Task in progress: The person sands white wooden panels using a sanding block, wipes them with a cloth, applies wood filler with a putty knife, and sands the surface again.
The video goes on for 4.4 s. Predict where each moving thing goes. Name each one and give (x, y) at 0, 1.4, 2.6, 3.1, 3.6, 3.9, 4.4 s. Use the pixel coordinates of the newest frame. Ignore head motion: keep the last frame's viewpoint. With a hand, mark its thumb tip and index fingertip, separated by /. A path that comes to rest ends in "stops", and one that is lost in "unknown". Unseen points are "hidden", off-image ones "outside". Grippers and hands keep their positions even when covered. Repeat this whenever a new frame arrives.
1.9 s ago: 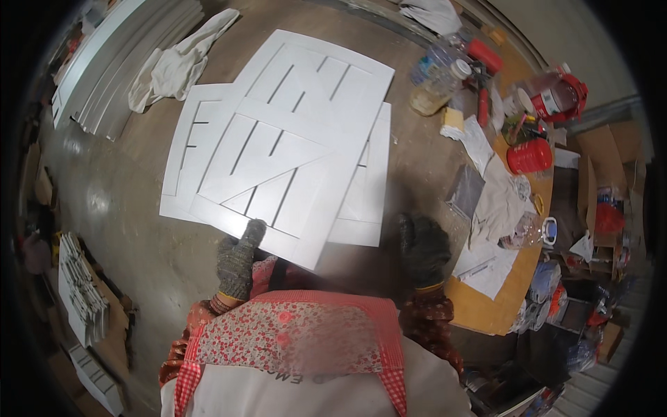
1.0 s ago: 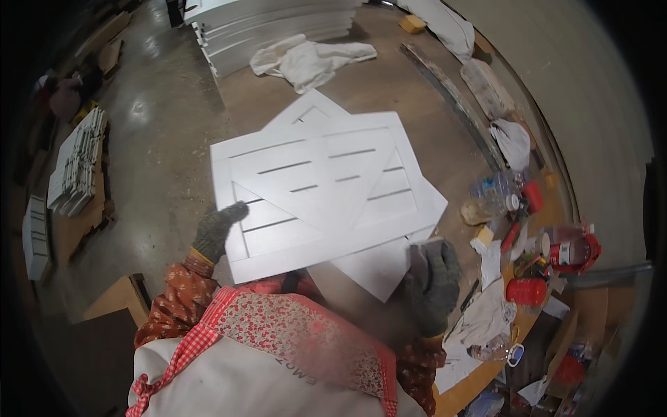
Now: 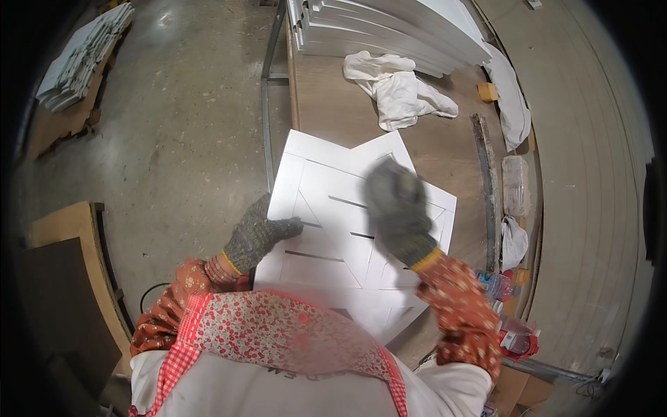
white grooved wooden panel: (349, 227) (357, 195) (362, 216) (363, 212) (367, 209) (372, 215) (381, 217)
dark gray sanding block: (381, 179) (485, 239) (385, 199) (388, 188) (387, 187) (389, 200) (423, 222)
left hand: (299, 227)/(298, 204) (238, 197)/(256, 188) (341, 168)/(346, 143) (345, 171)/(351, 145) (344, 169)/(350, 144) (345, 170)/(353, 146) (346, 170)/(357, 151)
right hand: (382, 203)/(378, 175) (491, 241)/(496, 234) (372, 211)/(381, 182) (375, 214)/(385, 190) (382, 204)/(385, 190) (379, 214)/(385, 204) (408, 237)/(412, 222)

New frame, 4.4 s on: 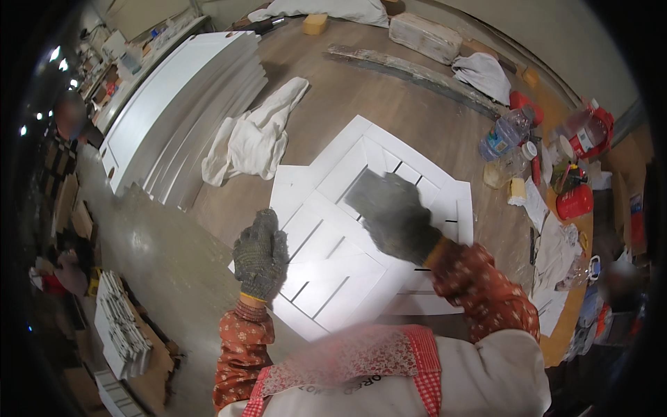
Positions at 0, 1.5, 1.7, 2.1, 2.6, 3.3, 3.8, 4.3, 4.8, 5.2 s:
white grooved wooden panel: (344, 224) (348, 216) (372, 220) (373, 228) (367, 229) (369, 227) (383, 258) (378, 259) (382, 252) (391, 247)
dark gray sanding block: (367, 192) (367, 168) (395, 169) (374, 175) (357, 164) (364, 165) (395, 196) (381, 187) (400, 190) (390, 184)
left hand: (280, 235)/(271, 216) (286, 227)/(266, 216) (324, 264)/(311, 258) (347, 200)/(319, 162) (347, 184)/(330, 150) (338, 176)/(328, 149) (351, 193)/(337, 162) (351, 195)/(334, 163) (345, 191)/(334, 162) (349, 191)/(340, 162)
right hand: (370, 217)/(358, 204) (365, 175)/(359, 170) (392, 178)/(387, 158) (374, 196)/(372, 169) (370, 184)/(351, 166) (373, 179)/(372, 177) (391, 208)/(374, 184) (385, 208)/(371, 181) (399, 208)/(388, 187) (388, 203)/(384, 191)

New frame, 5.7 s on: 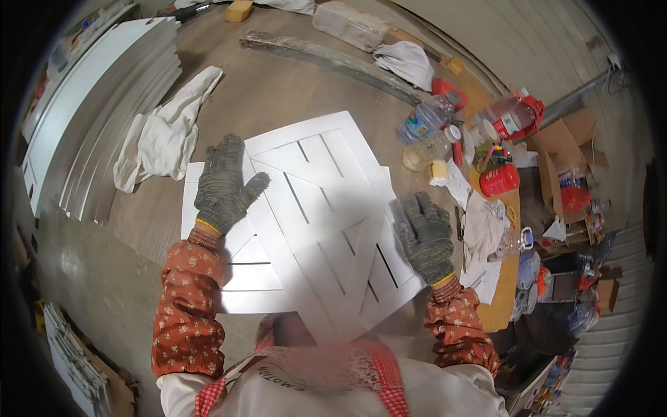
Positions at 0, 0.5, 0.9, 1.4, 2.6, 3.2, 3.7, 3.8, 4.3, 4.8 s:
white grooved wooden panel: (325, 221) (308, 219) (293, 219) (287, 231) (276, 209) (281, 210) (284, 226) (265, 238) (263, 233) (272, 227)
dark gray sanding block: (407, 217) (421, 253) (365, 182) (296, 183) (201, 164) (254, 108) (235, 126) (206, 160) (179, 250) (179, 245)
left hand: (260, 177)/(238, 140) (242, 168)/(221, 145) (225, 185)/(209, 165) (217, 221)/(189, 208) (214, 220)/(189, 206) (253, 240)/(236, 221) (294, 283)/(285, 280) (285, 290)/(287, 290) (292, 274)/(284, 275) (294, 280)/(288, 267)
right hand: (401, 224)/(402, 202) (409, 263)/(419, 238) (359, 201)/(359, 186) (307, 214)/(285, 196) (214, 159)/(207, 151) (243, 125)/(238, 115) (225, 152)/(218, 140) (212, 183)/(200, 173) (192, 253)/(174, 251) (197, 252)/(176, 249)

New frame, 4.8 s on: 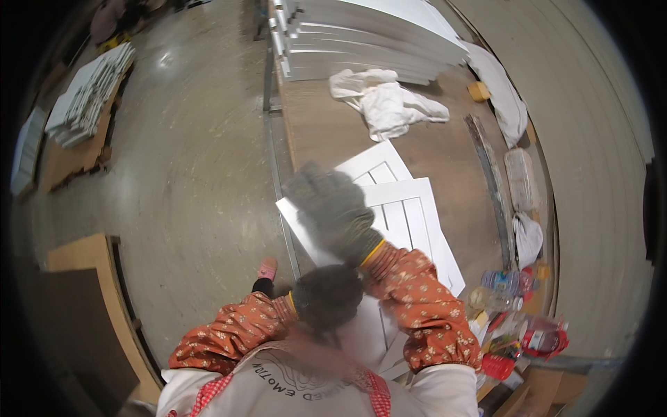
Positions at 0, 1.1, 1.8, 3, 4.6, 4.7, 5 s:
white grooved wooden panel: (373, 261) (378, 293) (370, 293) (383, 272) (387, 246) (388, 247) (388, 252)
dark gray sanding block: (305, 186) (435, 349) (325, 201) (467, 296) (367, 288) (371, 287) (395, 279)
left hand: (342, 309)/(349, 296) (335, 319)/(341, 311) (246, 286)/(241, 273) (268, 254)/(273, 252) (275, 250)/(279, 229) (274, 252)/(279, 231) (274, 262)/(290, 245)
right hand: (311, 209)/(299, 184) (429, 347)/(442, 334) (337, 217)/(338, 199) (460, 303)/(474, 292) (362, 310)/(362, 291) (364, 308)/(364, 290) (384, 302)/(393, 280)

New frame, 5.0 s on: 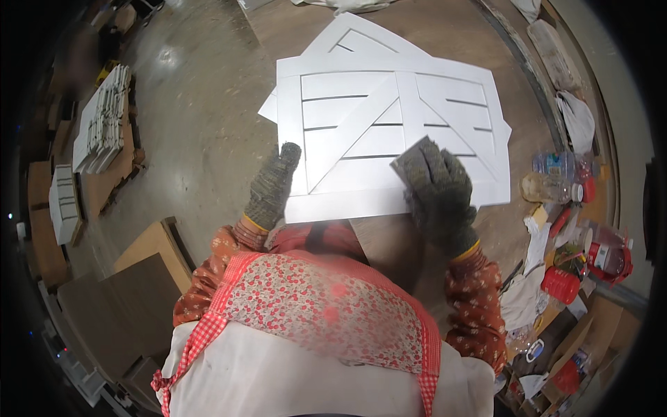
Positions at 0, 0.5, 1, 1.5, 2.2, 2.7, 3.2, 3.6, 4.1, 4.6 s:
white grooved wooden panel: (401, 130) (394, 117) (407, 97) (385, 82) (381, 84) (385, 83) (384, 82) (385, 81) (377, 81) (380, 81)
dark gray sanding block: (416, 161) (477, 204) (440, 184) (289, 104) (298, 120) (295, 126) (336, 124) (312, 90) (331, 86) (308, 80)
left hand: (285, 170)/(295, 148) (258, 135)/(275, 112) (308, 67)/(286, 87) (310, 43)/(290, 23) (343, 58)/(339, 29) (339, 57)/(337, 29) (340, 57)/(337, 29) (338, 55)/(337, 30) (328, 48)/(331, 30) (332, 46)/(336, 29)
right hand: (409, 192)/(412, 161) (466, 211)/(485, 189) (429, 203)/(434, 175) (296, 133)/(279, 112) (308, 145)/(288, 134) (307, 149)/(293, 135) (341, 159)/(326, 137) (328, 112)/(318, 86) (344, 111)/(322, 85) (326, 101)/(313, 77)

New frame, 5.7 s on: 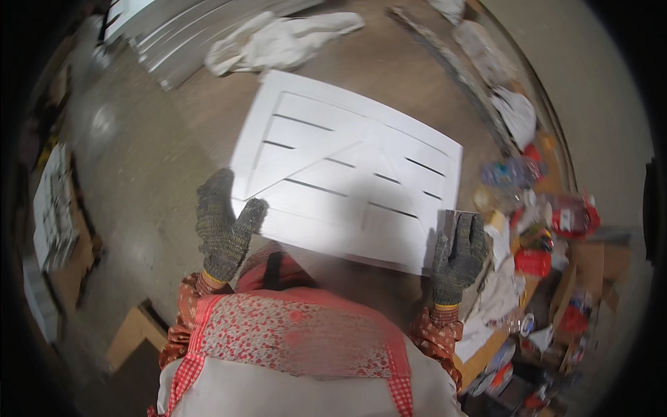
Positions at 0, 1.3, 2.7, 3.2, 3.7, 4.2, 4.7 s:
white grooved wooden panel: (354, 172) (332, 191) (347, 204) (347, 206) (356, 207) (368, 207) (364, 210)
dark gray sanding block: (452, 229) hidden hidden hidden hidden hidden (468, 275)
white-capped bottle of yellowish liquid: (500, 201) (429, 181) (304, 157) (320, 160) (460, 149) (505, 182) (488, 183)
left hand: (247, 202)/(228, 174) (314, 265)/(326, 245) (342, 259)/(337, 252) (339, 263)/(340, 249) (319, 265)/(336, 251) (311, 248)/(335, 251) (310, 247)/(327, 249)
right hand: (444, 235)/(464, 215) (410, 176)/(432, 151) (294, 177)/(259, 173) (299, 181)/(288, 154) (446, 154)/(470, 127) (495, 175)/(520, 169) (484, 220)/(508, 210)

